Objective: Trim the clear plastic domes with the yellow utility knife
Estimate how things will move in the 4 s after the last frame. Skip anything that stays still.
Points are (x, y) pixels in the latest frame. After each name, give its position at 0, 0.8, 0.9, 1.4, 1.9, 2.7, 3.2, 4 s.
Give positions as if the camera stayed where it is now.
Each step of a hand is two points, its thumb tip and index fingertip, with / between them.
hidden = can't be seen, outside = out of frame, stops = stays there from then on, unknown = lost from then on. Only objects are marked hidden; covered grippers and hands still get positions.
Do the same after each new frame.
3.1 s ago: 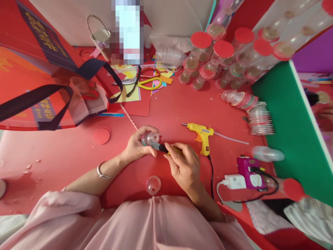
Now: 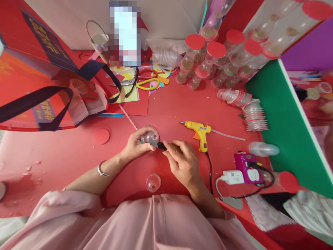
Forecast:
left hand: (154, 150)/(156, 135) (157, 156)/(156, 139) (157, 157)/(156, 140) (155, 158)/(156, 142) (154, 158)/(156, 143) (153, 159)/(156, 141) (156, 155)/(157, 142) (154, 157)/(156, 141)

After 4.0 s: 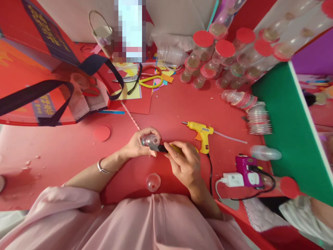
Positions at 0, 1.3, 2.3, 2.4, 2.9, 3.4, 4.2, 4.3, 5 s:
right hand: (168, 152)/(164, 144) (168, 153)/(163, 143) (168, 153)/(164, 143) (168, 153)/(163, 143) (173, 151)/(156, 145) stops

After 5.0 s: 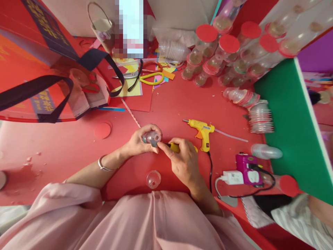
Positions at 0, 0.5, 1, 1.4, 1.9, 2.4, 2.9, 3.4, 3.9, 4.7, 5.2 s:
left hand: (158, 154)/(158, 136) (158, 155)/(158, 137) (158, 154)/(159, 138) (158, 154)/(158, 137) (158, 153)/(158, 135) (160, 153)/(159, 133) (161, 154)/(160, 133) (163, 150)/(161, 135) stops

